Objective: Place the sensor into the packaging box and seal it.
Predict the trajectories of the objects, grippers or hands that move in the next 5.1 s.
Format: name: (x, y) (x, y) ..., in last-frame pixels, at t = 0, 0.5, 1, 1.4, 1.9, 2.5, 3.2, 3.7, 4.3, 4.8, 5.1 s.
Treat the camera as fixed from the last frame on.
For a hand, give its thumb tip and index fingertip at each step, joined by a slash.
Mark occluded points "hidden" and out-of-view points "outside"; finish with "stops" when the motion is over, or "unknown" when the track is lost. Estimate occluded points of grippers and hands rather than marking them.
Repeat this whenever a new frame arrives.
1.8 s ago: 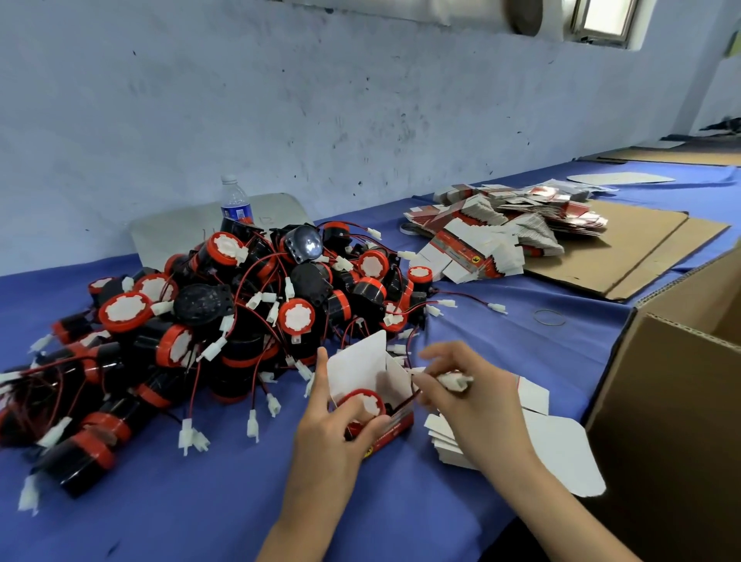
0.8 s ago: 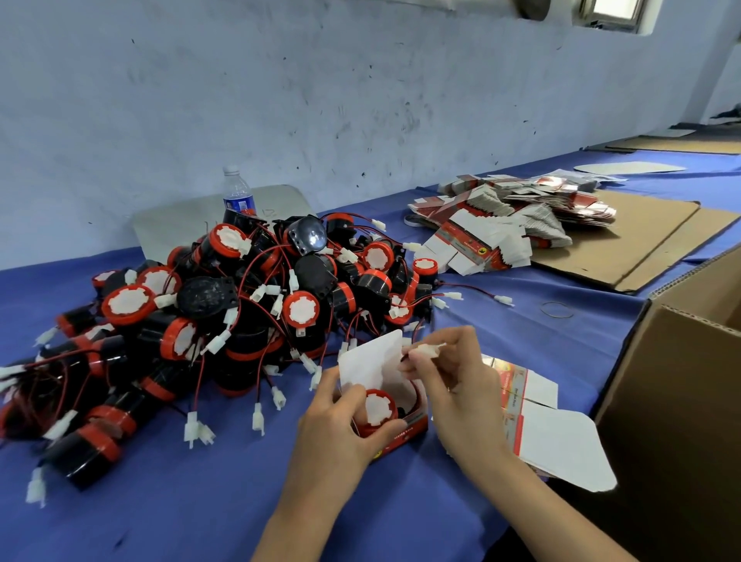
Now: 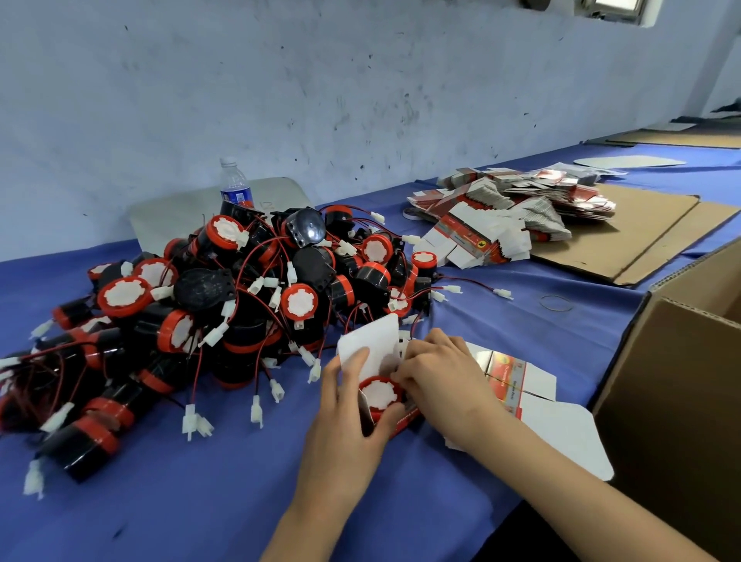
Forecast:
red and white packaging box: (380, 394) (376, 378) (385, 379) (386, 380) (394, 391) (380, 399) (382, 401) (385, 400) (384, 377) hidden hidden
left hand: (410, 406)/(380, 346) (397, 401)/(392, 354) (387, 407)/(391, 382) (384, 412)/(398, 381) (399, 409)/(403, 391) (385, 402)/(347, 371) (361, 399)/(373, 392) (361, 428)/(375, 386) (358, 428)/(334, 354) (330, 394)/(328, 351) (323, 401)/(327, 353)
right hand: (395, 365)/(376, 361) (391, 392)/(413, 402) (409, 428)/(402, 400) (401, 415)/(391, 357) (383, 324)/(398, 361) (386, 391)/(370, 375) (388, 405)/(369, 377) (409, 414)/(368, 383) (386, 406)/(391, 350) (703, 255)/(627, 249) (518, 475)/(504, 364)

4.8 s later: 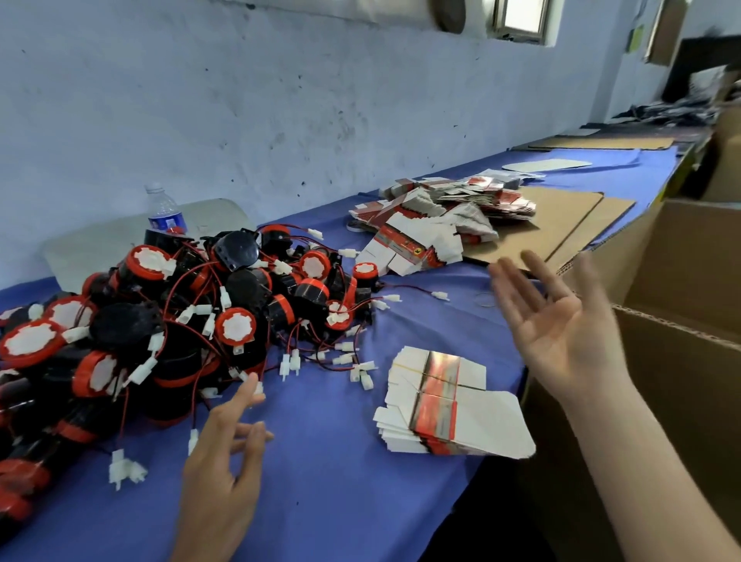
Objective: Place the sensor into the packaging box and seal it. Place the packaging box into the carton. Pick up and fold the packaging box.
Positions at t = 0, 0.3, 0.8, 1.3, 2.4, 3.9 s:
red and white packaging box: (446, 396) (446, 396) (393, 393) (395, 386) (402, 377) (312, 408)
banded stack of flat packaging boxes: (442, 410) (436, 407) (395, 412) (395, 411) (390, 416) (401, 410)
left hand: (266, 417)/(259, 373) (260, 425)/(258, 376) (279, 420)/(298, 392) (361, 478)/(367, 420) (370, 487)/(376, 431) (319, 467)/(247, 392)
right hand: (572, 250)/(522, 248) (456, 466)/(438, 363) (402, 439)/(390, 381) (411, 406)/(396, 389) (408, 419)/(415, 419) (303, 386)/(370, 333)

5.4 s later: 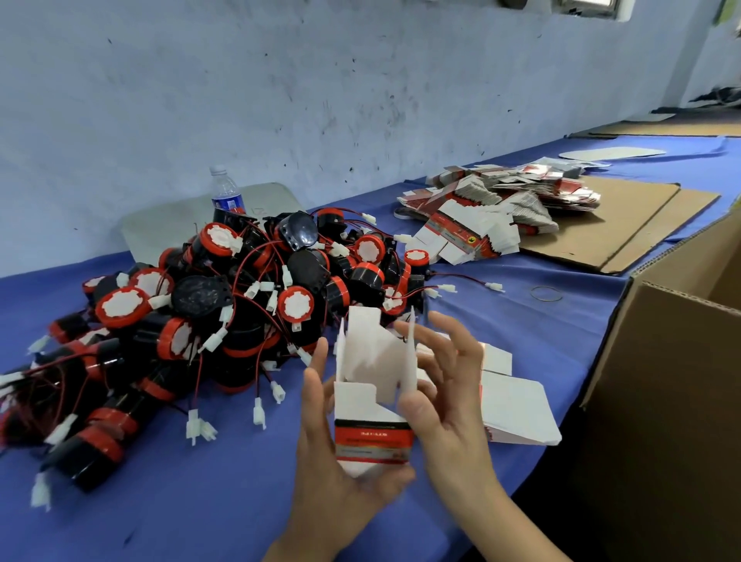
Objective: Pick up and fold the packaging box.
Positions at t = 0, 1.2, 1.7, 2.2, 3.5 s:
red and white packaging box: (374, 406) (388, 421) (405, 419) (385, 431) (395, 430)
left hand: (419, 464)/(314, 362) (410, 457)/(330, 355) (404, 436)/(382, 377) (407, 435)/(367, 353) (414, 441)/(399, 373)
right hand: (402, 385)/(413, 310) (372, 405)/(383, 324) (430, 366)/(415, 366) (390, 385)/(371, 410) (406, 390)/(391, 371)

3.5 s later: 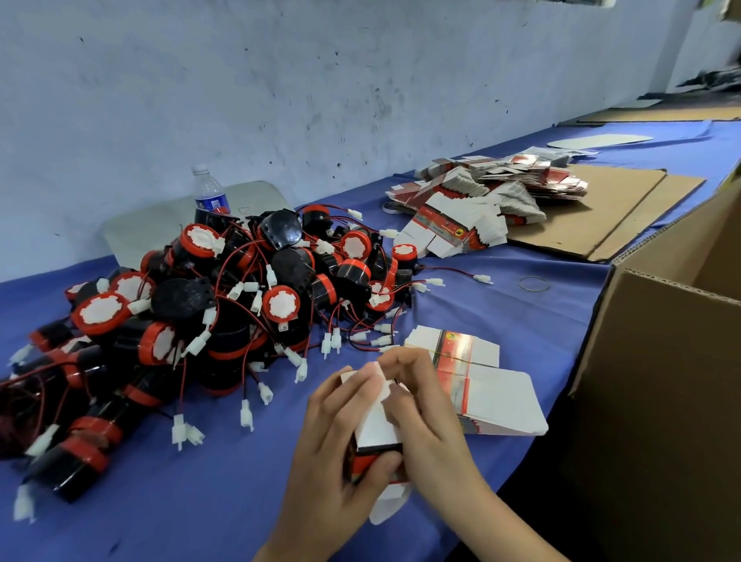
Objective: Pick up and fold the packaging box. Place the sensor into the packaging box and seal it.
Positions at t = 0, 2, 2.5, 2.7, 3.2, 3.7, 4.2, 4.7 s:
red and white packaging box: (375, 429) (322, 416) (339, 381) (339, 381) (350, 410) (362, 420) (352, 411) (354, 416)
black and red wired sensor: (352, 277) (352, 277) (351, 267) (381, 211) (367, 313) (361, 355) (352, 412) (349, 424)
left hand: (397, 438)/(380, 370) (309, 409)/(302, 403) (315, 389)/(307, 417) (316, 396)/(317, 392) (370, 422)/(367, 383) (387, 457)/(314, 344) (386, 448)/(327, 359) (387, 453)/(327, 360)
right hand: (389, 387)/(373, 369) (355, 287)/(364, 318) (344, 275)/(361, 264) (371, 228)/(394, 210) (364, 343)/(372, 297) (380, 383)/(358, 324) (357, 431)/(338, 390) (369, 415)/(377, 406)

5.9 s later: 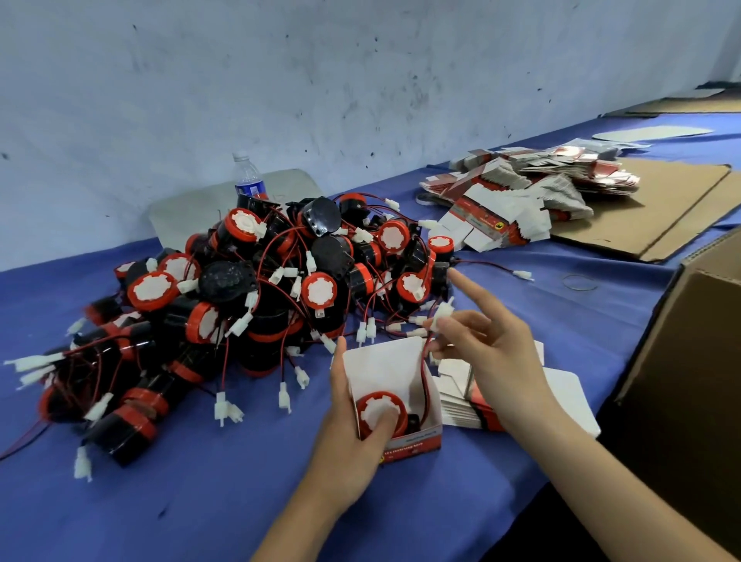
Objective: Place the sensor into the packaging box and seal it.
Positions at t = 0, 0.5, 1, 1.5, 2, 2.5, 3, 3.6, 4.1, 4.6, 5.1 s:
red and white packaging box: (394, 406) (390, 405) (394, 404) (392, 405) (390, 399) (393, 406) (397, 402) (403, 401) (405, 405) (401, 414) (392, 423)
left hand: (395, 402)/(347, 335) (395, 405)/(339, 333) (394, 403)/(341, 333) (392, 405)/(348, 340) (393, 395)/(352, 357) (408, 402)/(396, 402) (414, 408)/(410, 399) (431, 421)/(408, 408) (436, 429)/(422, 421) (425, 423)/(420, 420) (416, 427)/(400, 383)
right hand: (436, 319)/(445, 270) (406, 381)/(399, 371) (442, 310)/(447, 302) (415, 374)/(427, 377) (405, 407)/(410, 400) (420, 416)/(414, 407) (434, 432)/(423, 398) (438, 430)/(416, 414) (420, 298)/(393, 314) (399, 380)/(379, 370) (401, 412)/(384, 394)

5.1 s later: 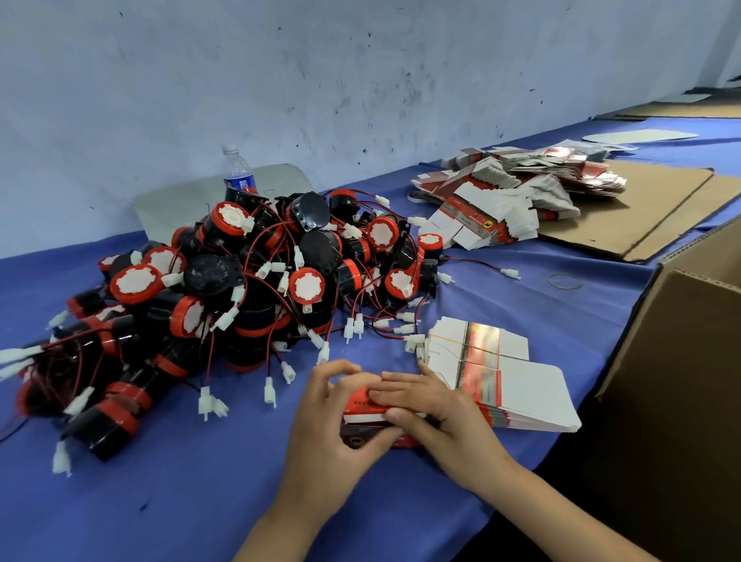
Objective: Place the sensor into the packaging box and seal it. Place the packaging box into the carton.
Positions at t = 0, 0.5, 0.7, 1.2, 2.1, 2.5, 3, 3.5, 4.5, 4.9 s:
red and white packaging box: (375, 417) (381, 417) (387, 418) (388, 416) (369, 411) (402, 372) outside hidden hidden hidden
red and white packaging box: hidden hidden hidden hidden (496, 365) (496, 365) (496, 365) (476, 361) (526, 292) (388, 370)
banded stack of flat packaging boxes: (486, 378) (486, 378) (486, 378) (486, 378) (486, 378) (486, 378) (486, 378) (486, 378) (504, 407) (514, 395)
left hand: (399, 421)/(384, 378) (355, 414)/(359, 419) (350, 414)/(357, 419) (360, 413)/(360, 420) (373, 406)/(362, 379) (319, 355)/(333, 352) (350, 388)/(346, 350) (363, 406)/(367, 363) (465, 486)/(457, 400) (405, 403)/(365, 358)
right hand: (385, 407)/(369, 388) (405, 418)/(367, 391) (432, 420)/(371, 399) (425, 425)/(374, 410) (366, 440)/(371, 379) (395, 383)/(418, 355) outside/(683, 189) (477, 404)/(463, 354) (588, 297)/(592, 282) (418, 369)/(430, 324)

